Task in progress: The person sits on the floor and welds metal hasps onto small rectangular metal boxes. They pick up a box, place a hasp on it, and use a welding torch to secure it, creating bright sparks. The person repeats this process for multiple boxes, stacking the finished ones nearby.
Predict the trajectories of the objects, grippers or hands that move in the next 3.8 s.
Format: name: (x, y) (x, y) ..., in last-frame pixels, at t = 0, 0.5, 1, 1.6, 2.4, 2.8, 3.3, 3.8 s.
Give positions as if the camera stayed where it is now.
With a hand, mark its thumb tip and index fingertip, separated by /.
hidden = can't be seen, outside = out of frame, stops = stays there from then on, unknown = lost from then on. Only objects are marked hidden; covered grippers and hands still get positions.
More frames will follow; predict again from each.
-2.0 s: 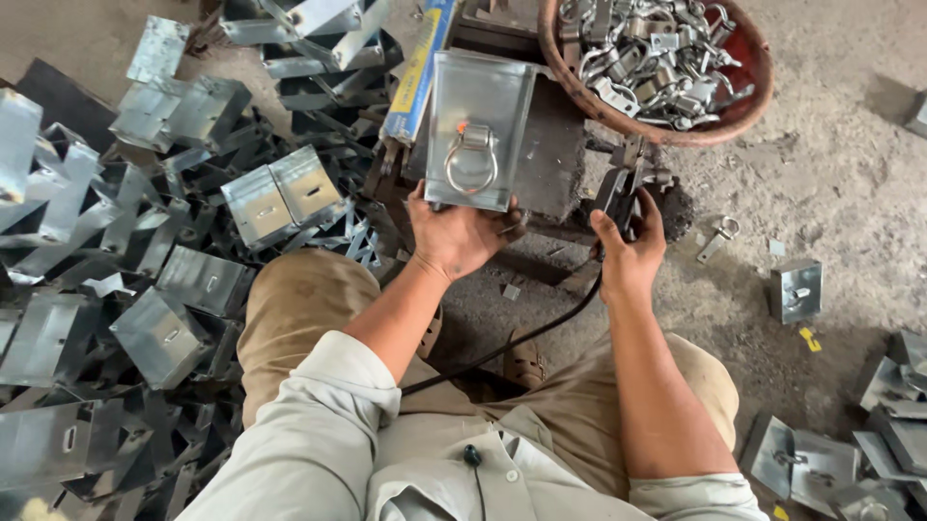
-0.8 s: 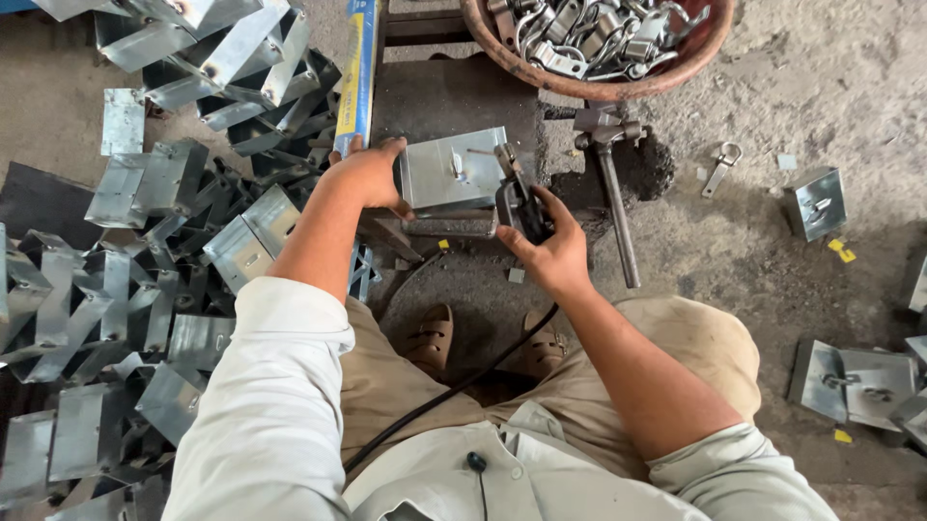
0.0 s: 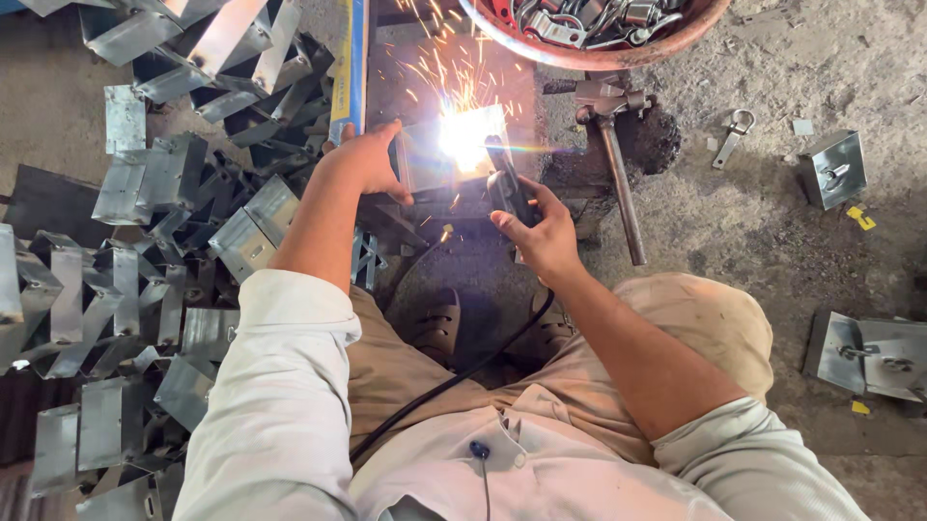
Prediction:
welding electrode holder: (507, 185) (504, 186) (502, 185) (527, 156) (429, 199) stops
left hand: (404, 209)/(395, 120) (406, 209)/(396, 120) (406, 206)/(398, 119) (461, 260)/(445, 215) (489, 320)/(499, 279) (493, 322)/(505, 279) stops
right hand: (495, 217)/(515, 180) (489, 221)/(516, 178) (487, 218)/(514, 178) (531, 186)/(542, 148) (451, 233)/(450, 195) (453, 230)/(455, 193) (463, 228)/(460, 191) (464, 227)/(463, 191)

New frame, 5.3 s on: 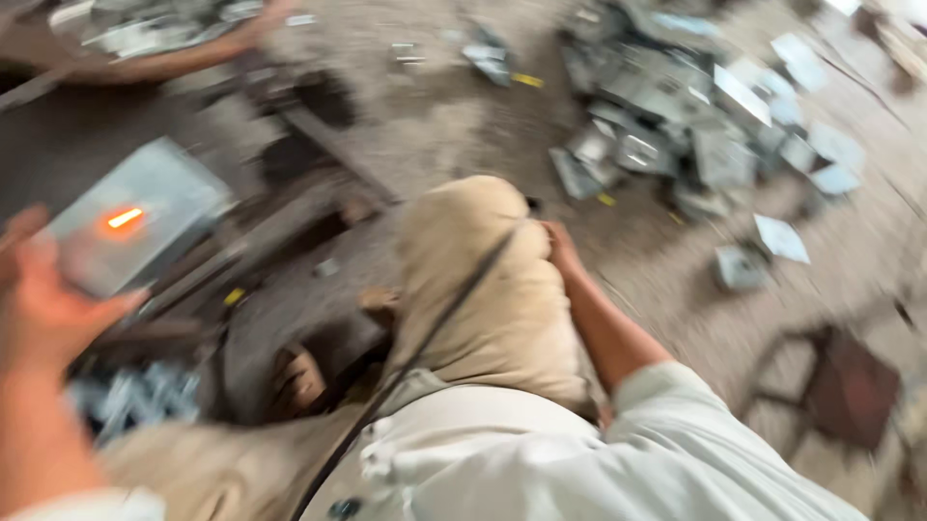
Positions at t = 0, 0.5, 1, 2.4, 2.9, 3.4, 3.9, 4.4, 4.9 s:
metal box with ring hasp: (133, 220) (251, 259) (681, 111) hidden hidden hidden hidden hidden hidden
slotted metal box: hidden hidden hidden outside outside (227, 257) (265, 242) (190, 260) (190, 260)
metal ring hasp: hidden hidden hidden hidden hidden hidden hidden outside (200, 216)
left hand: (149, 306)/(74, 228) (302, 282)/(322, 175) (383, 297)/(366, 245) outside outside (202, 215)/(146, 174) (293, 26)/(264, 18) outside (138, 179)/(147, 190)
right hand: (543, 219)/(526, 220) (551, 224)/(556, 248) (553, 217)/(560, 240) (276, 221)/(287, 222) (288, 214)/(290, 216) (282, 244)/(289, 219) (275, 270)/(277, 235) (300, 227)/(300, 183) (309, 212)/(298, 148)

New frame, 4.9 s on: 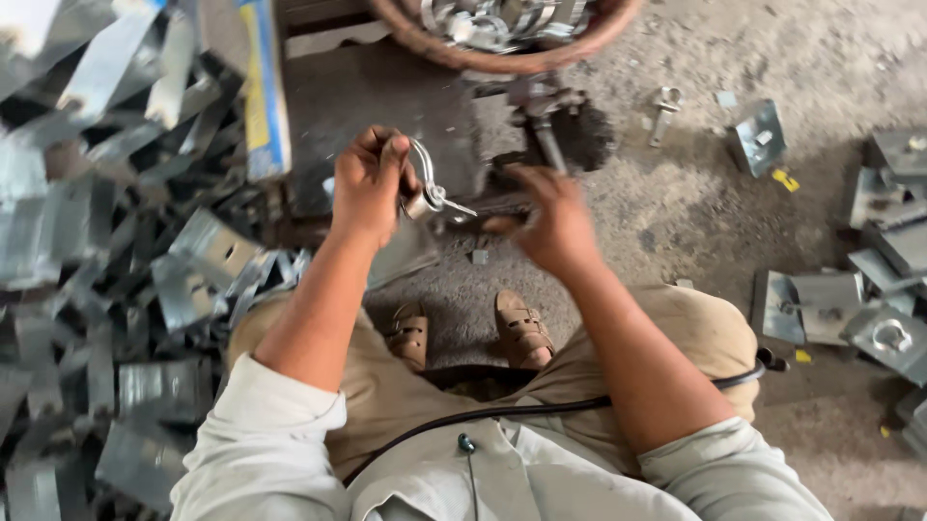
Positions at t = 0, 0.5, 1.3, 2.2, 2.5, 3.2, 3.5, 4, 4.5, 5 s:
welding electrode holder: (775, 362) hidden hidden hidden hidden hidden hidden hidden (593, 150) (413, 199)
slotted metal box: (401, 249) (368, 221) (353, 227) (371, 216) (346, 232) (357, 186) (371, 173) (359, 170) (362, 165) (355, 160)
metal ring hasp: (427, 185) (381, 180) (383, 183) (390, 188) (380, 204) (376, 173) (384, 152) (377, 152) (376, 145) (368, 145)
metal-handled hammer: (546, 137) (546, 144) (573, 258) (436, 237) (492, 185) (553, 173) (545, 166) stops
left hand: (407, 139)/(407, 149) (376, 149)/(368, 147) (374, 153)/(377, 155) (375, 163)/(368, 156) (363, 174)/(357, 163) (383, 187)/(375, 162) (383, 146)/(374, 140) (373, 147)/(364, 139) (367, 143)/(364, 138) (358, 140)/(356, 136)
right hand: (501, 220)/(525, 166) (559, 193)/(568, 163) (473, 250)/(478, 208) (477, 264)/(487, 258) (525, 230)/(535, 215) (577, 215)/(598, 183) (723, 257)/(756, 236) (751, 298)/(737, 294) (660, 146)/(617, 142) (408, 234)/(442, 187)

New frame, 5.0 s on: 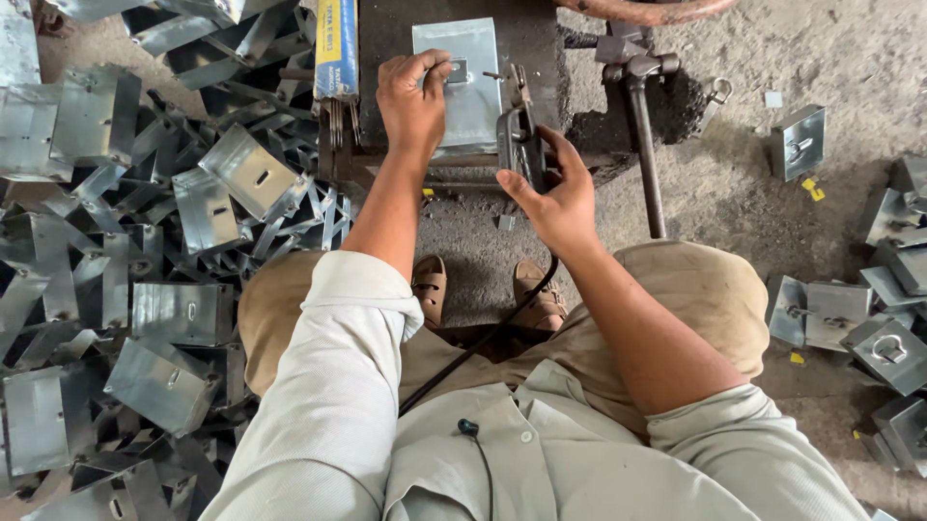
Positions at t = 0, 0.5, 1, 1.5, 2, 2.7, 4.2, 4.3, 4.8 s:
welding electrode holder: (523, 137) (510, 138) (505, 138) (505, 140) (512, 127) (509, 134) (629, 151) (630, 154) (578, 158)
slotted metal box: (459, 84) (457, 80) (455, 80) (458, 82) (461, 81) (461, 76) (488, 132) (490, 127) (501, 126)
metal ring hasp: (455, 72) hidden hidden hidden (457, 71) hidden (480, 108) (483, 103) (497, 121)
left hand: (446, 65)/(446, 60) (444, 65)/(443, 56) (439, 65)/(440, 57) (435, 65)/(437, 58) (444, 63)/(438, 61) (437, 58)/(435, 56) (405, 185)/(497, 175) (407, 178)/(488, 163) (436, 188)/(420, 86)
right hand: (501, 175)/(536, 133) (486, 177)/(524, 132) (482, 172)/(517, 126) (485, 169)/(519, 128) (498, 160)/(524, 125) (496, 160)/(518, 124) (641, 163)/(642, 138) (636, 166)/(641, 140) (566, 193)/(595, 153)

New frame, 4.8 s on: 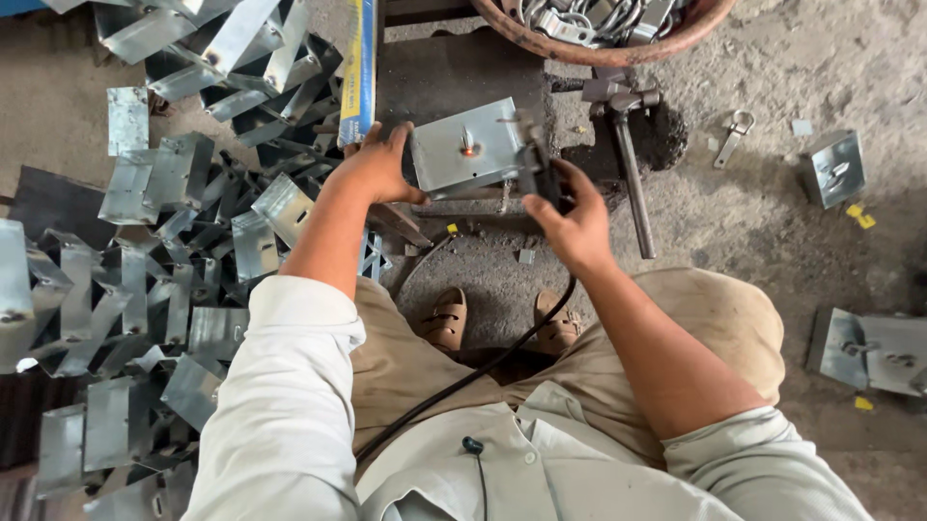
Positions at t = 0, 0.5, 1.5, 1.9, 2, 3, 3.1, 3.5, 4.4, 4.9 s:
welding electrode holder: (537, 166) (501, 178) (498, 178) (496, 177) (496, 177) (480, 205) (468, 211) (478, 204) stops
slotted metal box: (468, 146) (466, 147) (465, 142) (466, 142) (466, 142) (450, 164) stops
metal ring hasp: (468, 143) hidden hidden hidden hidden (448, 148) (448, 148) hidden hidden hidden
left hand: (424, 207)/(406, 122) (423, 204)/(407, 120) (422, 202)/(403, 118) (422, 202)/(404, 119) (422, 202)/(404, 118) (512, 331)/(525, 290) (518, 339)/(531, 299) (513, 342)/(528, 294) stops
right hand: (526, 198)/(557, 161) (492, 209)/(519, 175) (490, 206)/(515, 175) (488, 208)/(513, 174) (488, 208)/(513, 176) (500, 240)/(498, 201) (487, 247)/(480, 215) (486, 238)/(486, 204) (489, 235)/(491, 203) (493, 233)/(494, 202)

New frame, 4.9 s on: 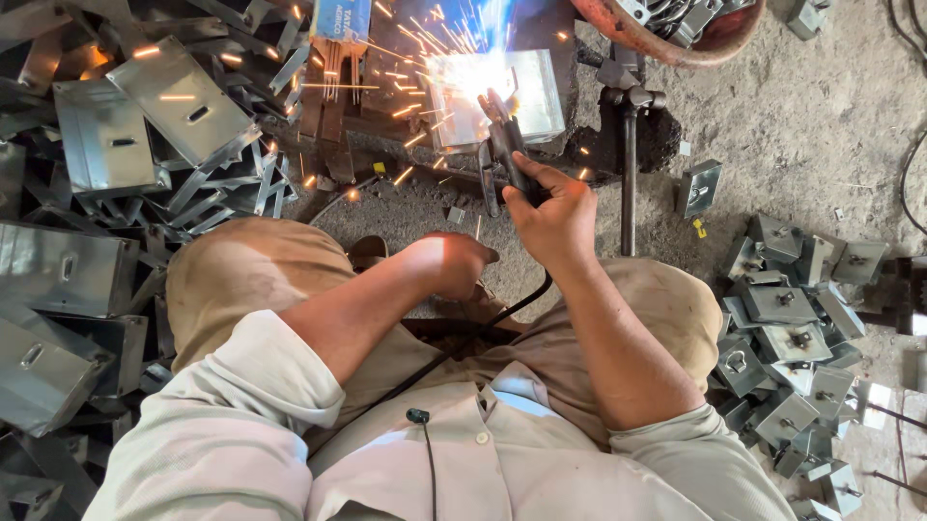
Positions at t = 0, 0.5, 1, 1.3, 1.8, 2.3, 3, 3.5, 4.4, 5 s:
welding electrode holder: (505, 148) (518, 141) (757, 189) (773, 291) (668, 334) (678, 335) (660, 218) (643, 201) (627, 210) (603, 220)
slotted metal box: (494, 98) (494, 98) (493, 91) (466, 78) (502, 134) (789, 404) stops
welding rod: hidden hidden hidden hidden hidden hidden hidden (333, 15) (208, 210) (505, 206)
left hand: (475, 301)/(494, 258) (481, 300)/(496, 252) (462, 148)/(443, 39) (438, 135)/(435, 34) (535, 194)/(601, 132) (645, 267)/(669, 214) (328, 30)/(302, 24) (332, 26)/(312, 23) (92, 33)/(77, 30) (561, 207)/(561, 198)
right hand: (510, 190)/(518, 156) (521, 185)/(533, 147) (801, 230)/(733, 191) (818, 318)/(750, 283) (699, 346)/(659, 315) (703, 343)/(674, 318) (645, 227)/(689, 203) (618, 213)/(658, 181) (602, 220)/(619, 197) (584, 226)/(609, 204)

